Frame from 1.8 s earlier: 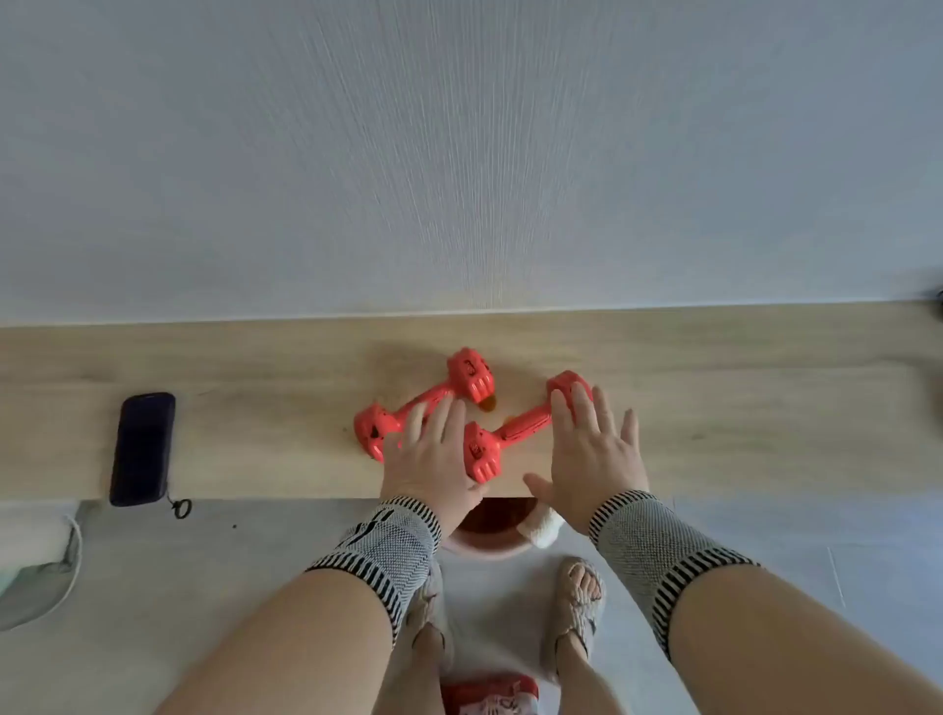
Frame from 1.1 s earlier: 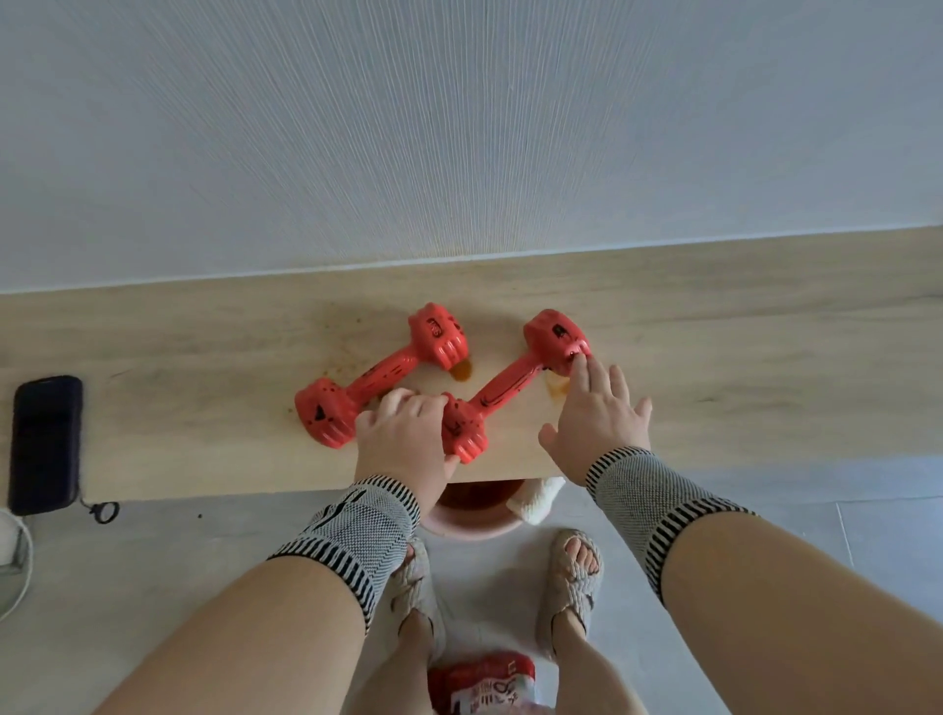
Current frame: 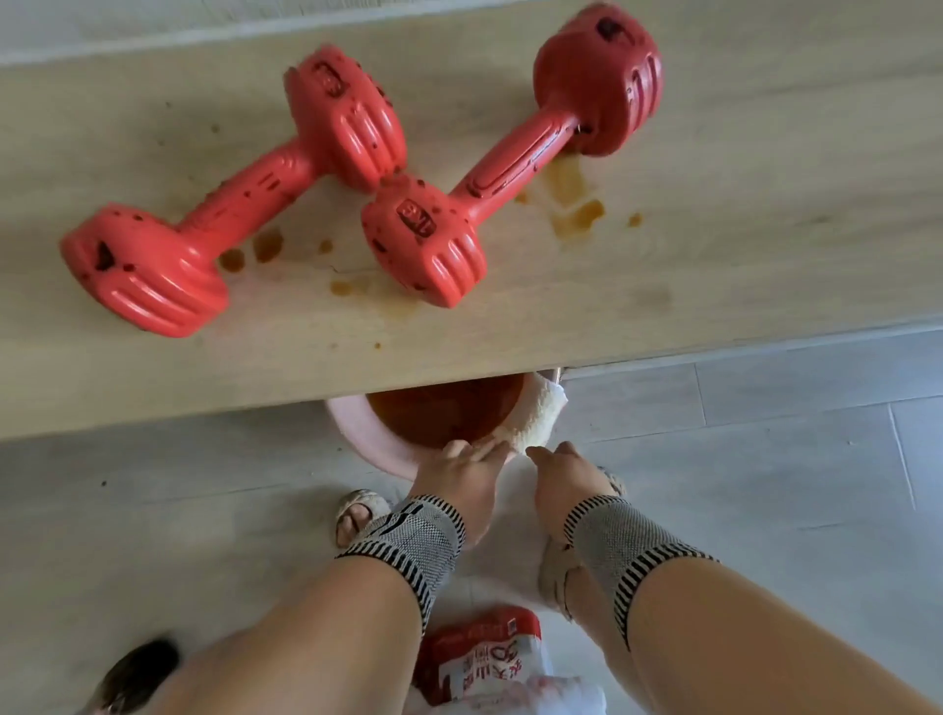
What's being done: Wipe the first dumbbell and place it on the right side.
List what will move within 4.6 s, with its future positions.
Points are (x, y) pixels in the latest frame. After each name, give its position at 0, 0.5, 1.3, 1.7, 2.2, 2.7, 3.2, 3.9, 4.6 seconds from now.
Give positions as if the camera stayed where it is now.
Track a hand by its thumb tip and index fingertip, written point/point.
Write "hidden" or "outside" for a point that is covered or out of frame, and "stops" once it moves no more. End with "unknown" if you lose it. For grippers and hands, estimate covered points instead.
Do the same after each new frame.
red dumbbell: (513, 164) (513, 164) (513, 164) (513, 164) (513, 164) (511, 206) (484, 245) stops
white and pink cloth: (532, 413) (527, 418) (358, 514) (286, 463) (452, 429) (624, 204) (537, 167) (536, 189) (538, 193)
left hand: (484, 484)/(512, 430) (493, 455)/(506, 414) (343, 427)/(341, 407) (255, 430)/(253, 370) (410, 378)/(390, 337) (480, 290)/(396, 206) (429, 323)/(344, 203) (439, 332)/(351, 192) (434, 323)/(349, 187)
right hand: (554, 480)/(528, 448) (530, 433)/(525, 419) (402, 459)/(397, 441) (276, 404)/(296, 388) (477, 363)/(432, 322) (650, 171)/(676, 109) (552, 216)/(484, 125) (543, 253)/(491, 158) (547, 250)/(499, 139)

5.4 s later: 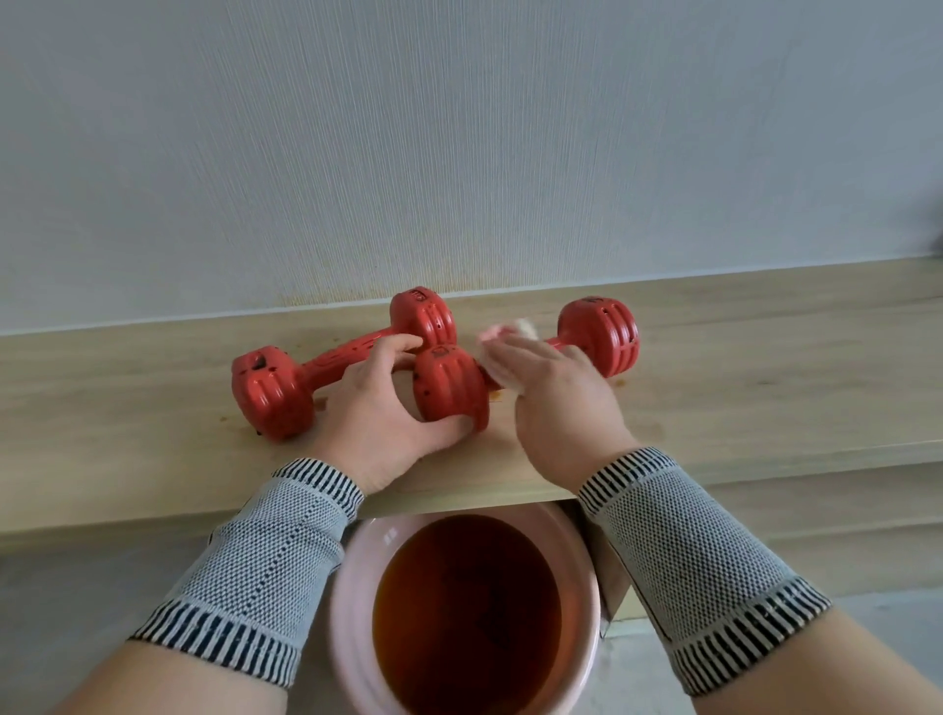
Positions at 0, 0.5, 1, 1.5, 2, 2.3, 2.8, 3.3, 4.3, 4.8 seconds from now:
white and pink cloth: (504, 348) (514, 346) (546, 341) (496, 357) (524, 346) (494, 362) (544, 346) (519, 363) (510, 347) (530, 377)
left hand: (483, 429)/(428, 341) (449, 387)/(432, 367) (474, 443)/(424, 346) (480, 427)/(424, 344) (466, 417)/(425, 350) (466, 416)/(434, 360) (452, 386)/(420, 353) (470, 424)/(418, 337) (462, 405)/(417, 335) (471, 431)/(410, 328)
right hand: (532, 384)/(482, 328) (543, 382)/(497, 326) (569, 375)/(536, 315) (522, 396)/(473, 342) (548, 383)/(505, 329) (522, 405)/(474, 348) (568, 380)/(531, 318) (545, 386)/(497, 364) (511, 350)/(494, 303) (540, 365)/(523, 360)

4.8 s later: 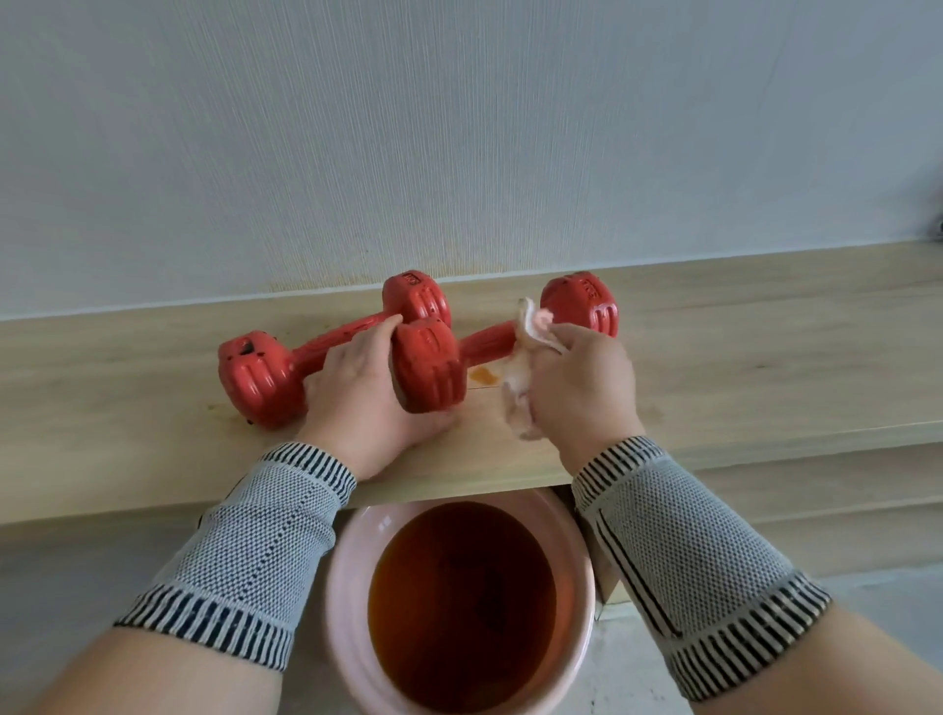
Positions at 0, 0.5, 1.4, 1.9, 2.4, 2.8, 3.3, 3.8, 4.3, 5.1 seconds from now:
red dumbbell: (502, 339) (511, 331) (509, 340) (511, 349) (529, 359) (514, 341) stops
white and pink cloth: (528, 361) (559, 354) (513, 333) (506, 336) (534, 330) (538, 332) (516, 383) (521, 379) (514, 324) (547, 364)
left hand: (468, 417)/(403, 312) (468, 386)/(413, 310) (471, 401)/(421, 332) (470, 425)/(423, 335) (465, 392)/(446, 365) (471, 411)/(422, 317) (469, 400)/(417, 312) (468, 403)/(420, 312) (465, 410)/(420, 314) (481, 409)/(421, 316)
right hand: (537, 349)/(520, 343) (538, 354)/(531, 334) (515, 320)/(481, 313) (540, 365)/(507, 297) (562, 352)/(544, 289) (564, 366)/(544, 292) (532, 362)/(528, 338) (526, 327)/(513, 352) (529, 326)/(509, 292) (531, 363)/(545, 341)

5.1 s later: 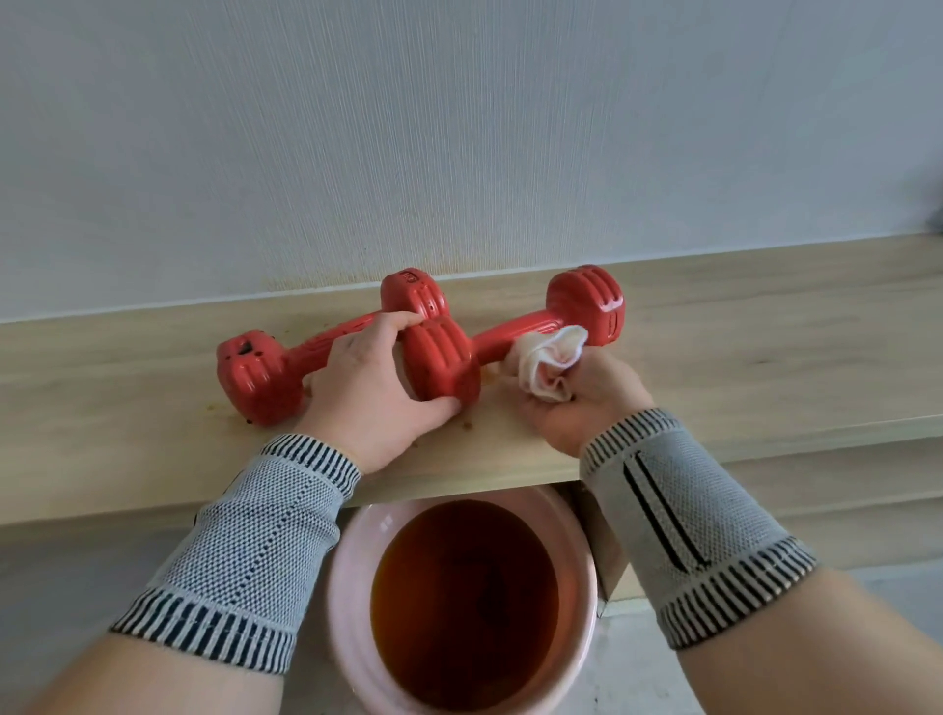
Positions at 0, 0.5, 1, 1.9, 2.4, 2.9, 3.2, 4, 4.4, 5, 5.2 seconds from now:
red dumbbell: (513, 335) (504, 343) (516, 368) (512, 362) (514, 374) (440, 307) (404, 302) (344, 289) (329, 301) (332, 307) (320, 310)
white and pink cloth: (547, 361) (663, 297) (669, 308) (611, 393) (767, 333) (671, 324) (499, 328) (394, 401) (501, 330) (435, 369) (432, 394)
left hand: (480, 407)/(420, 314) (436, 404)/(402, 311) (453, 430)/(424, 328) (566, 318)/(562, 321) (520, 351)/(528, 370) (453, 288)/(454, 275) (429, 300)/(425, 290) (373, 272)/(363, 270) (390, 259)/(359, 292) (385, 280)/(352, 295) (364, 279)/(350, 299)
right hand: (530, 360)/(544, 338) (649, 279)/(657, 265) (661, 284)/(637, 272) (577, 335)/(565, 332) (782, 286)/(736, 300) (660, 303)/(642, 301) (493, 317)/(455, 293) (405, 387)/(372, 405) (496, 316)/(450, 301) (406, 358)/(371, 384) (453, 369)/(376, 389)

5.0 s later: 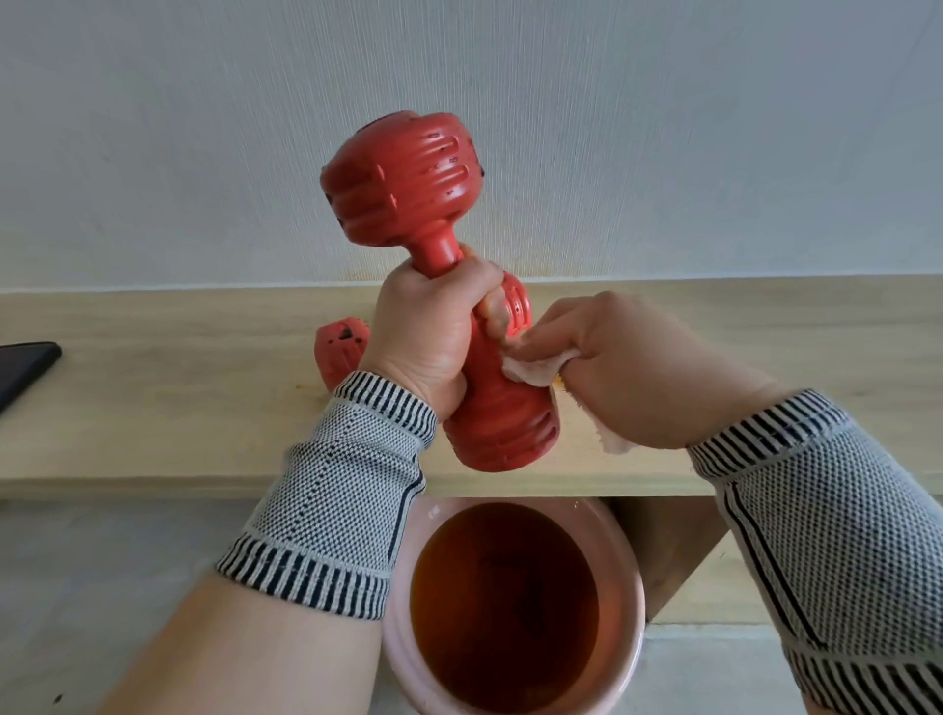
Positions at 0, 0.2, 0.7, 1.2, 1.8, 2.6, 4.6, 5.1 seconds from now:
red dumbbell: (457, 302) (439, 304) (451, 277) (483, 288) (453, 296) (379, 284) hidden hidden
white and pink cloth: (548, 372) (546, 396) (642, 342) (545, 353) (517, 373) (540, 304) hidden hidden
left hand: (501, 280)/(486, 293) (477, 278)/(473, 296) (479, 260)/(470, 248) (512, 258)/(511, 245) (498, 257)/(461, 263) (371, 256)/(393, 254) unknown
right hand: (520, 358)/(483, 380) (565, 373)/(495, 386) (632, 313)/(614, 303) (552, 337)/(517, 342) (535, 353)/(490, 369) (535, 280)/(504, 241) unknown

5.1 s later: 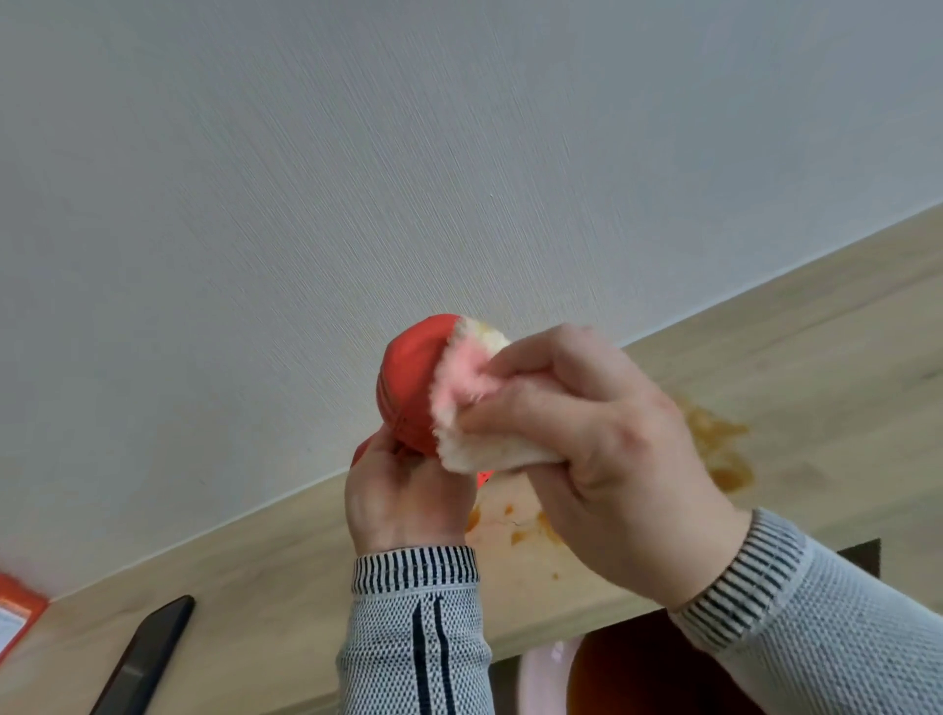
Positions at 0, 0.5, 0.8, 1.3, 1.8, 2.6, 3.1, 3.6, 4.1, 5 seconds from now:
red dumbbell: hidden hidden (407, 428) (398, 450) (370, 467) (362, 481) (378, 480) (398, 473) (381, 476) (390, 471)
white and pink cloth: hidden (475, 386) (547, 389) (528, 399) (548, 459) (526, 509) (538, 508) (554, 511) (550, 497) (558, 493)

